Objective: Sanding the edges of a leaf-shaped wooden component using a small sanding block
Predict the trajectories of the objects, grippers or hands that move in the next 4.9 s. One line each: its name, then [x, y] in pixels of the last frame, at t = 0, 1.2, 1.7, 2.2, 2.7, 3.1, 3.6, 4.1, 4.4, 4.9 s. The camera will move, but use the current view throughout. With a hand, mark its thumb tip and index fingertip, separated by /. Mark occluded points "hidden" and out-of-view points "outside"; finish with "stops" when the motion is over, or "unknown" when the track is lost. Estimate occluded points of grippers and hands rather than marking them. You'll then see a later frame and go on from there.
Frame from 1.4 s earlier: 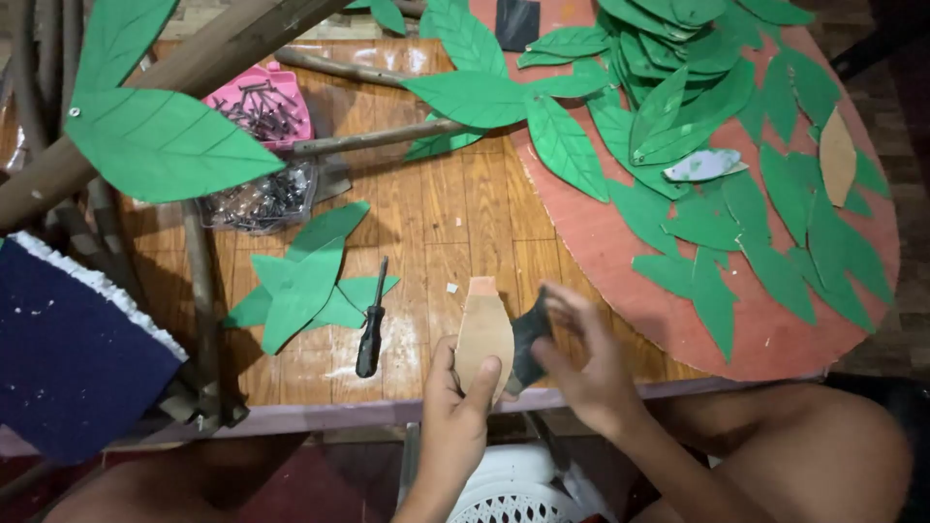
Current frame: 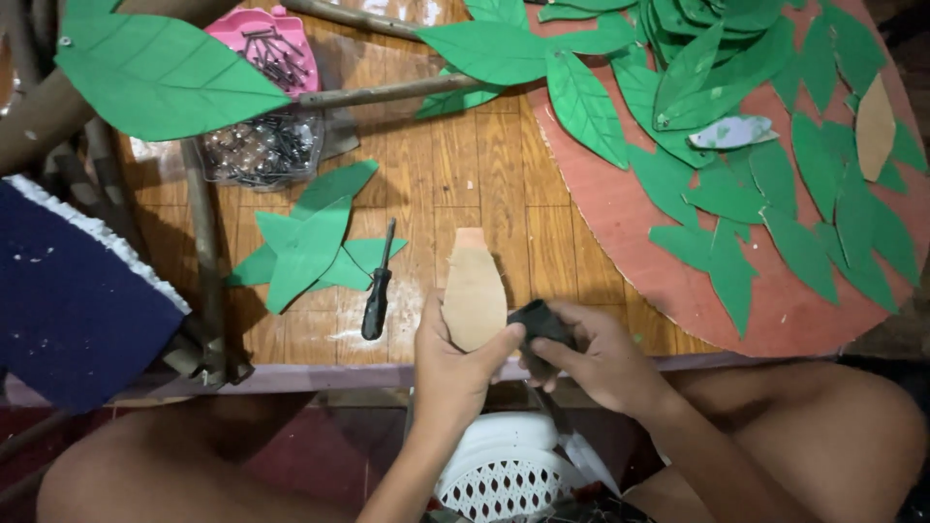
tan leaf-shaped wooden piece: [474, 295] [468, 298] [466, 293] [476, 294] [487, 328] [489, 324] [494, 322] [503, 312] [471, 309] [448, 309]
small black sanding block: [539, 328] [521, 321] [522, 307] [551, 303] [508, 334] [484, 364] [500, 333] [516, 303] [479, 381] [496, 351]
left hand: [512, 335]/[480, 297] [502, 329]/[469, 306] [510, 328]/[469, 298] [516, 325]/[479, 303] [476, 295]/[504, 328] [477, 298]/[499, 322] [480, 303]/[502, 309] [482, 298]/[512, 308] [446, 291]/[477, 311] [411, 299]/[461, 300]
right hand: [538, 351]/[525, 331] [517, 355]/[529, 312] [527, 348]/[534, 321] [554, 306]/[563, 271] [514, 353]/[512, 313] [514, 366]/[497, 340] [534, 348]/[530, 340] [536, 313]/[534, 308] [493, 387]/[489, 379] [496, 366]/[510, 332]

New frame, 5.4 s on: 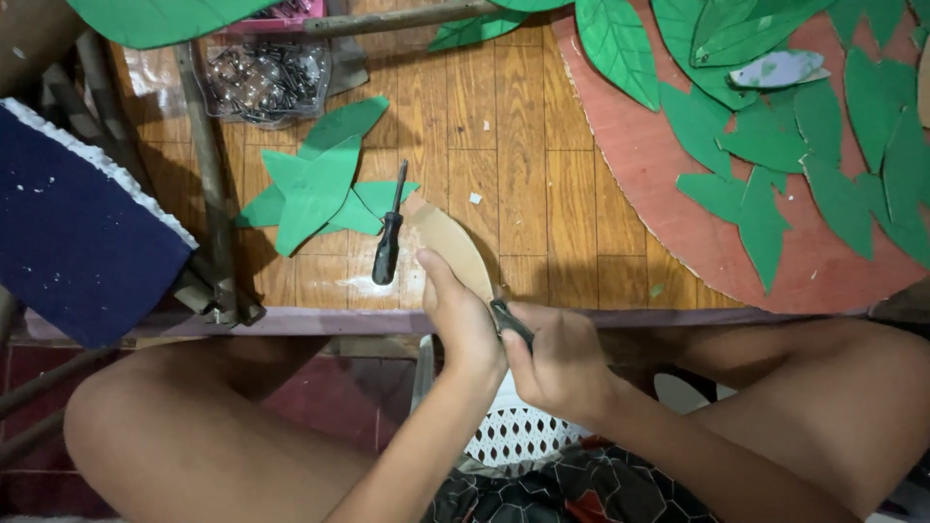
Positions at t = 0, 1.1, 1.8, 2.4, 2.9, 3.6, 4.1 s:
tan leaf-shaped wooden piece: [459, 261] [479, 257] [474, 252] [473, 244] [478, 250] [481, 244] [480, 233]
small black sanding block: [510, 323] [517, 294] [504, 324] [532, 287] [518, 287] [519, 284] [516, 321]
left hand: [410, 244]/[453, 256] [457, 241]/[471, 240] [467, 224]/[441, 239] [442, 224]/[461, 225] [454, 243]/[474, 234] [454, 241]/[479, 233] [457, 222]/[462, 219]
right hand: [496, 337]/[502, 313] [515, 304]/[503, 265] [515, 320]/[496, 313] [524, 296]/[518, 279] [531, 299]/[522, 283] [527, 296]/[517, 280] [519, 327]/[504, 309]

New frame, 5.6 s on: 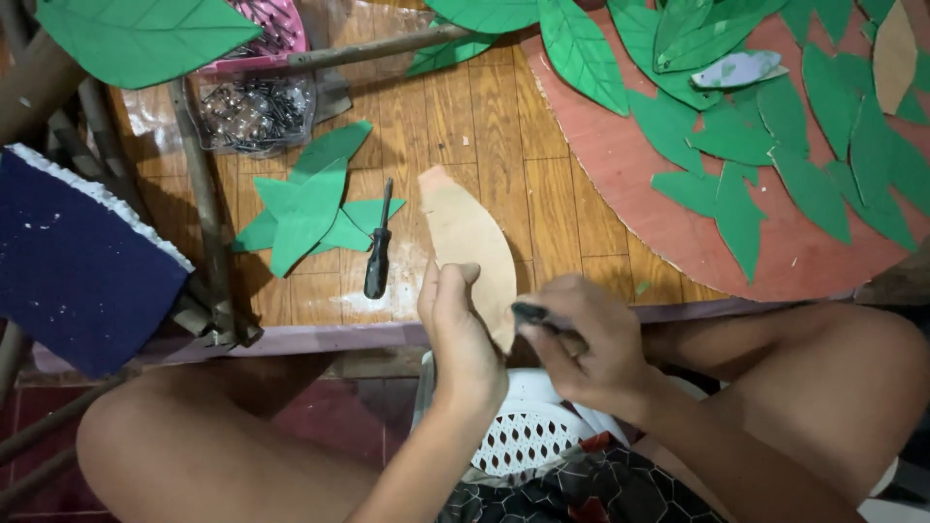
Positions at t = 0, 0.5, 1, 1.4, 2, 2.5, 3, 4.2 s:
tan leaf-shaped wooden piece: [474, 254] [467, 251] [492, 249] [477, 246] [483, 247] [477, 259] [460, 251] [501, 268]
small black sanding block: [535, 315] [514, 339] [537, 307] [522, 327] [513, 328] [503, 327] [516, 341] hidden
left hand: [465, 269]/[459, 242] [439, 243]/[485, 252] [479, 241]/[495, 240] [452, 231]/[467, 227] [462, 232]/[473, 234] [453, 246]/[460, 250] [437, 241]/[446, 246] [481, 264]/[507, 260]
right hand: [521, 317]/[514, 293] [522, 338]/[521, 320] [543, 318]/[546, 296] [544, 324]/[528, 329] [531, 317]/[508, 311] [521, 320]/[498, 314] [511, 338]/[498, 328] [524, 354]/[528, 338]

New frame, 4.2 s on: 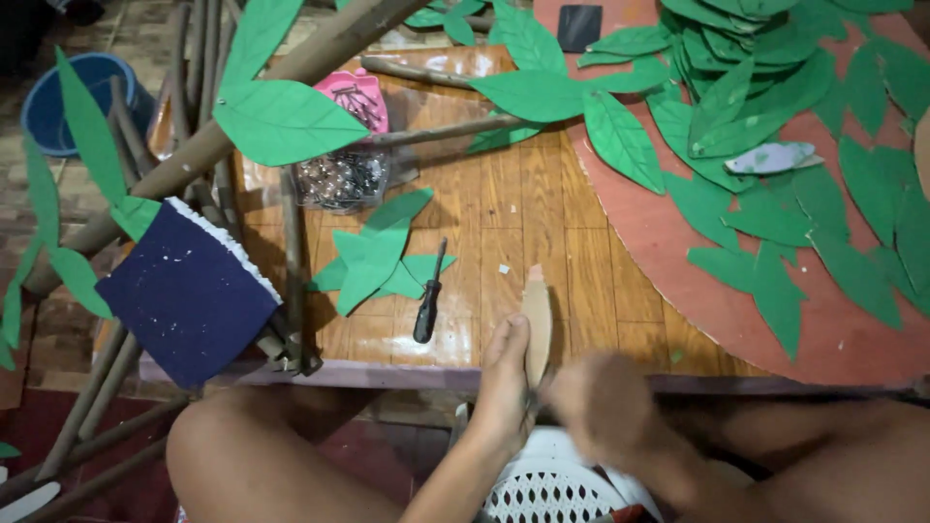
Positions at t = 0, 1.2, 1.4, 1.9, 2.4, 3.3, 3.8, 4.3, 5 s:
tan leaf-shaped wooden piece: [536, 327] [563, 337] [563, 358] [551, 350] [560, 349] [539, 335] [551, 333] [590, 340] [567, 373]
small black sanding block: hidden hidden hidden [623, 330] [599, 348] [579, 345] [609, 340] [572, 401] [586, 353]
left hand: [518, 321]/[542, 320] [544, 329]/[564, 341] [548, 345]/[567, 359] [532, 331]/[554, 347] [543, 338]/[561, 350] [552, 359]/[535, 341] [529, 340]/[554, 348] [557, 360]/[586, 354] [548, 364]/[576, 378]
right hand: [552, 409]/[557, 395] [580, 426]/[576, 390] [582, 407]/[573, 368] [623, 340]/[623, 306] [611, 348]/[595, 325] [592, 360]/[596, 306] [600, 355]/[605, 299] [573, 399]/[561, 364] [601, 362]/[580, 337]

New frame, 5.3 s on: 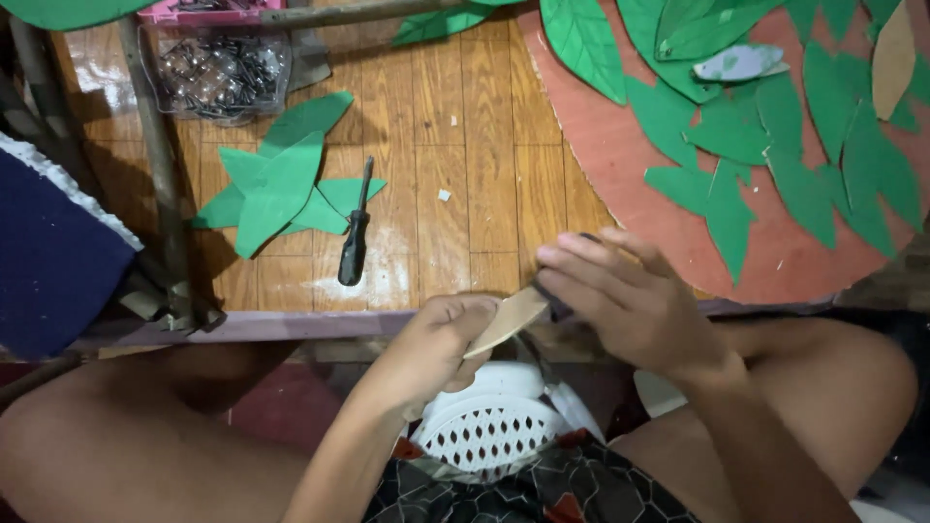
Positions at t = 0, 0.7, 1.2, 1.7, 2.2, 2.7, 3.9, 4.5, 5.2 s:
tan leaf-shaped wooden piece: [516, 312] [517, 284] [510, 277] [507, 278] [491, 289] [497, 289] [509, 299] [521, 296] [511, 315]
small black sanding block: [554, 295] [536, 308] [558, 288] [539, 306] [517, 288] [538, 286] [536, 281] [577, 263] [550, 321]
left hand: [490, 310]/[514, 331] [480, 289]/[516, 300] [475, 284]/[513, 304] [474, 287]/[509, 295] [460, 287]/[481, 314] [465, 285]/[490, 303] [501, 307]/[523, 319] [498, 296]/[514, 325] [504, 289]/[543, 317]
right hand: [576, 289]/[532, 273] [524, 339]/[525, 300] [526, 329]/[518, 288] [524, 333]/[535, 313] [521, 322]/[527, 286] [534, 330]/[533, 293] [527, 313]/[514, 267] [555, 266]/[557, 254] [523, 346]/[514, 320]

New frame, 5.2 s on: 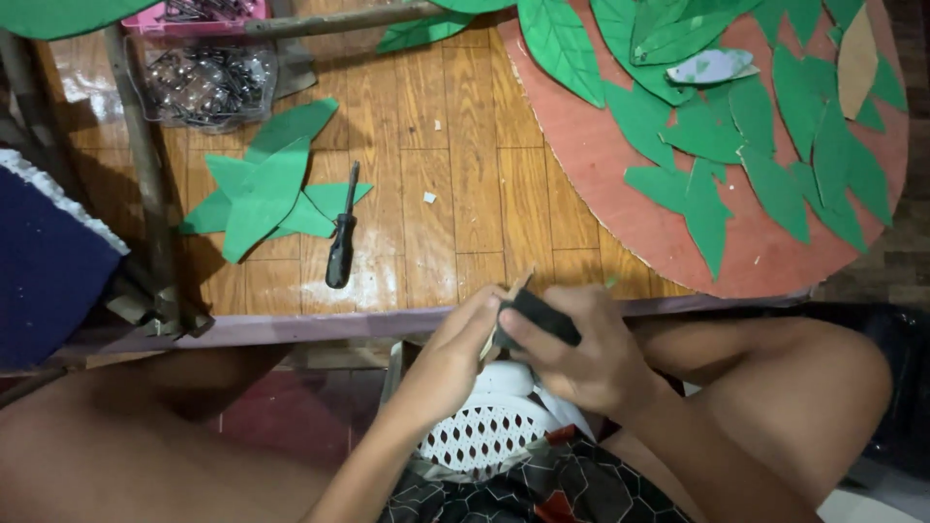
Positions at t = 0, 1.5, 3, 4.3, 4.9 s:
tan leaf-shaped wooden piece: [498, 315] [524, 322] [510, 309] [513, 304] [513, 324]
small black sanding block: [538, 320] [572, 324] [545, 321] [538, 331] [570, 295]
left hand: [491, 289]/[530, 317] [505, 314]/[514, 346] [491, 311]/[505, 340] [495, 309]/[517, 331] [499, 313]/[515, 333]
right hand: [512, 346]/[501, 320] [541, 346]/[530, 334] [520, 340]/[513, 319] [508, 349]/[505, 348] [538, 330]/[531, 298]

